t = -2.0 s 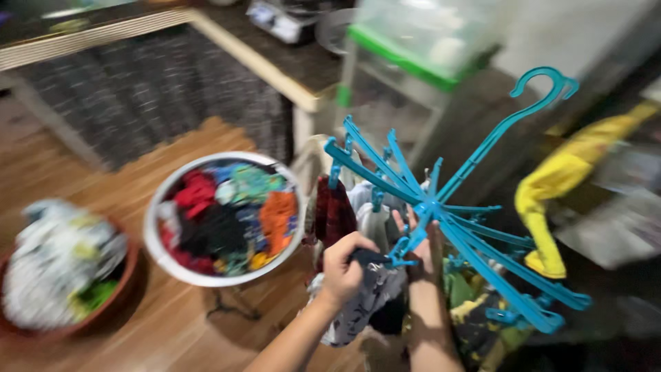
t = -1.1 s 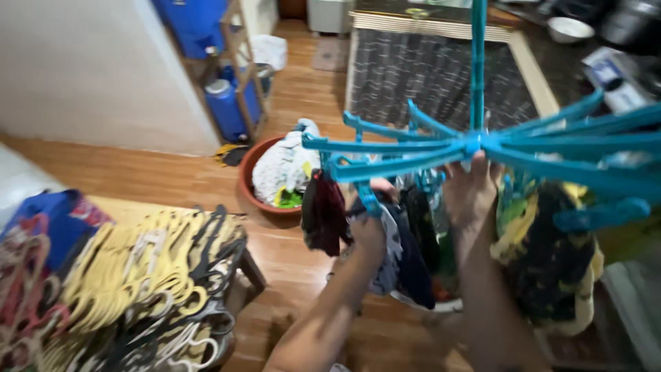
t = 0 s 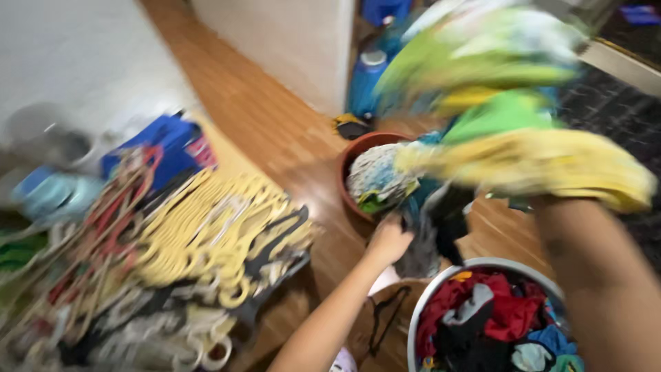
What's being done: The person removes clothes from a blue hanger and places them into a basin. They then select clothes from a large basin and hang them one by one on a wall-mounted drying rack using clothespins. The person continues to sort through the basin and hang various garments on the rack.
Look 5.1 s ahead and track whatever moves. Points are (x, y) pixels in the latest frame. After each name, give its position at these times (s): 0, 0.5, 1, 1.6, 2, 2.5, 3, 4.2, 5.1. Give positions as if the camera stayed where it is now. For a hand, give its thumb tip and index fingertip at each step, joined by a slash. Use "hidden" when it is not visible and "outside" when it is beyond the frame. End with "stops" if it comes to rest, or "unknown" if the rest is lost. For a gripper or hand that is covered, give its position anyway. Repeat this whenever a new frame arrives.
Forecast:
teal folding clip hanger with clothes: (496, 134) (468, 178) (461, 207) (459, 206) (457, 165) (466, 148) (437, 148) (404, 185) (404, 185)
red clip hanger: (108, 212) (108, 212) (108, 212) (108, 212) (108, 212) (108, 212) (108, 212) (108, 212) (141, 214)
beige clip hanger: (112, 215) (112, 215) (112, 215) (112, 215) (112, 215) (112, 215) (112, 215) (112, 215) (145, 202)
left hand: (410, 232)/(403, 218) (437, 165)/(430, 168) (484, 168)/(494, 159) (496, 171)/(489, 166) (393, 167)/(392, 170) (388, 174)/(386, 169) (380, 172)/(381, 166) (281, 190)/(285, 182) (62, 293)/(51, 290)
right hand: (497, 107)/(509, 98) (456, 158)/(463, 149) (443, 199)/(445, 186) (452, 195)/(451, 177) (489, 175)/(494, 147) (478, 145)/(483, 116) (487, 122)/(503, 111) (300, 189)/(297, 186) (147, 187)/(137, 185)

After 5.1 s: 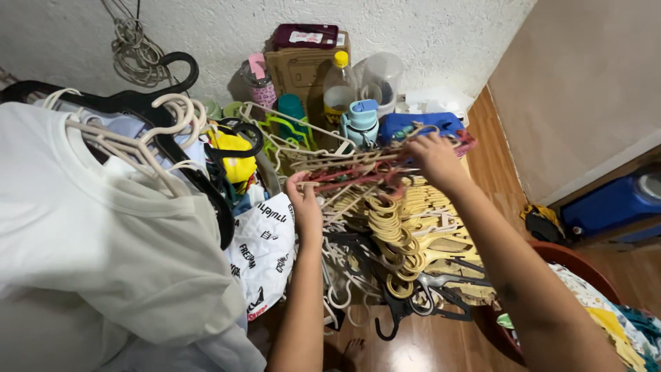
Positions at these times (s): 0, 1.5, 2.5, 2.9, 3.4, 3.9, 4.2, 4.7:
red clip hanger: (377, 170) (377, 181) (422, 210) (419, 176) (445, 241) (457, 247) (457, 247) (500, 217)
beige clip hanger: (367, 158) (380, 154) (426, 171) (438, 139) (455, 204) (467, 213) (458, 222) (542, 191)
plain cream hanger: (294, 134) (294, 134) (294, 134) (329, 145) (373, 158) (344, 150) (349, 153) (330, 175)
left hand: (308, 183)/(304, 176) (310, 161)/(325, 167) (339, 168)/(356, 179) (356, 169)/(381, 162) (343, 141)/(341, 140) (383, 152)/(386, 150) (383, 151)/(386, 150) (328, 154)/(308, 150)
right hand: (408, 160)/(404, 153) (443, 181)/(441, 173) (496, 197)/(493, 189) (503, 181)/(500, 173) (518, 234)/(510, 231) (529, 249)/(519, 246) (532, 254)/(527, 245) (576, 252)/(565, 247)

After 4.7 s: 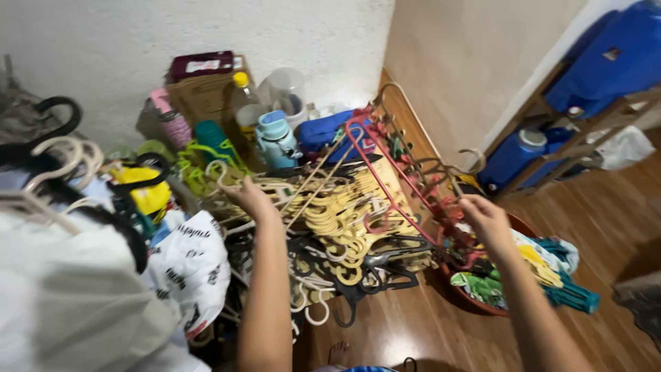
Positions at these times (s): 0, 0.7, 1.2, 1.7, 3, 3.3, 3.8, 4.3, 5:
red clip hanger: (408, 191) (486, 266) (550, 358) outside outside outside outside outside outside
beige clip hanger: (429, 160) (503, 266) outside outside hidden hidden hidden hidden hidden
plain cream hanger: (253, 194) (233, 202) hidden hidden hidden hidden hidden hidden hidden
left hand: (246, 176)/(227, 177) (480, 274)/(485, 291) (536, 359)/(534, 371) outside outside outside outside outside outside
right hand: (464, 201)/(457, 200) (508, 303)/(499, 300) outside outside unknown

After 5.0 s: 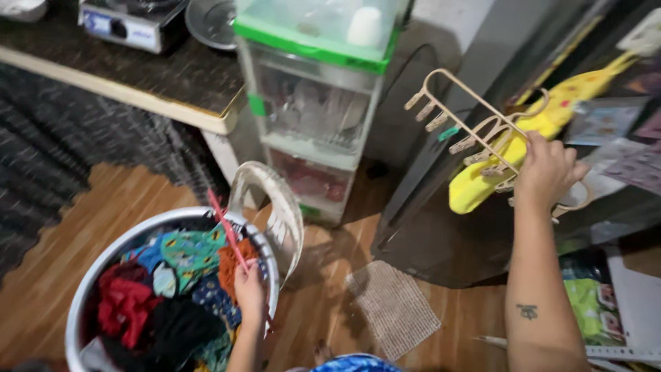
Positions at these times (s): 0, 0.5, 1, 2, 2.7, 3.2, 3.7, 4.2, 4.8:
red clip hanger: (238, 253) (257, 236) (252, 244) (135, 317) stops
beige clip hanger: (485, 134) (558, 98) (523, 93) hidden hidden (518, 95) stops
orange underwear: (233, 269) (233, 269) (233, 269) (233, 269) (249, 276) (247, 279) (325, 276) (391, 241) (483, 263)
left hand: (255, 264)/(257, 263) (269, 252)/(270, 250) (269, 265)/(272, 263) (222, 285)/(214, 274) (247, 275)/(245, 269) (242, 264)/(244, 260) (290, 228)/(294, 224) (349, 246)/(355, 241) (495, 222)/(492, 228)
right hand: (534, 151)/(532, 144) (626, 128)/(626, 112) (527, 163)/(527, 156) (288, 275)/(281, 275) (278, 278)/(272, 278) (311, 282)/(307, 276) (339, 261)/(334, 247) (426, 229)/(429, 223) (507, 221)/(502, 216)

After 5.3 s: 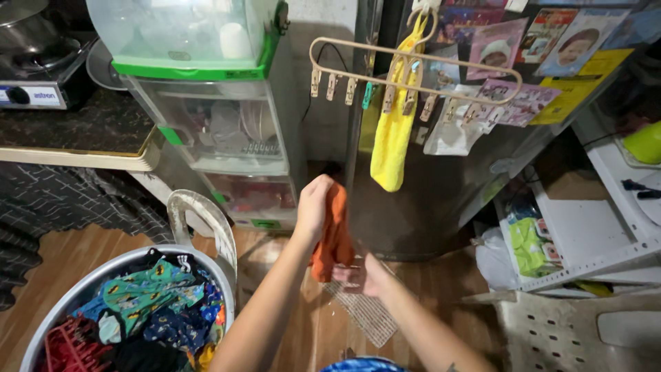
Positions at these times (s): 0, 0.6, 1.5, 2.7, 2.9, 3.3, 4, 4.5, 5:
beige clip hanger: (413, 74) (413, 74) (395, 84) hidden hidden hidden hidden (372, 64) (372, 64)
orange underwear: (334, 236) (399, 209) (434, 201) (403, 186) stops
navy patterned underwear: (174, 325) (174, 325) (174, 325) (174, 325) (174, 325) (194, 329) (185, 296) (255, 217) (302, 214)
left hand: (330, 181)/(331, 192) (342, 182)/(340, 174) (462, 137)/(458, 136) (230, 293)/(227, 288) (221, 325)/(213, 324) (226, 341)/(223, 339) (157, 286)/(172, 273) (250, 247)/(240, 240) (285, 168)/(291, 171)
right hand: (360, 239)/(341, 256) (464, 203)/(467, 201) (494, 117)/(489, 115) (340, 224)/(341, 218) (301, 244)/(301, 241) (273, 263)/(272, 261) (211, 276)/(210, 270) (255, 185)/(253, 183) (358, 197)/(355, 205)

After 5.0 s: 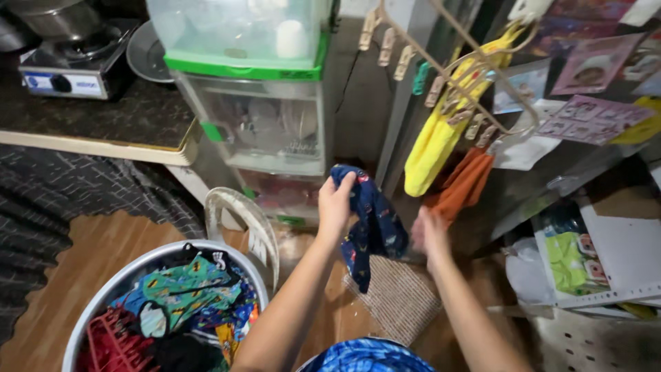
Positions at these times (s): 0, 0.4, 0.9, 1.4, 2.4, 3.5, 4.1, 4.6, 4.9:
beige clip hanger: (454, 67) (454, 67) (454, 67) (454, 67) (455, 69) (475, 90) hidden hidden hidden
navy patterned underwear: (370, 225) (366, 233) (353, 219) (368, 230) (395, 216) (445, 190) (449, 219) stops
left hand: (351, 175)/(357, 178) (356, 183)/(362, 194) (325, 183)/(346, 183) (337, 215)/(343, 213) (439, 164)/(435, 167) (516, 146)/(516, 136) (378, 244)/(377, 233) (253, 336)/(239, 338) (233, 316)/(234, 320)
right hand: (416, 208)/(410, 215) (430, 212)/(427, 218) (395, 216)/(377, 223) (422, 206)/(420, 203) (504, 119)/(474, 115) (536, 136)/(516, 133) (478, 195)/(493, 184) (327, 260)/(321, 255) (276, 310)/(269, 311)

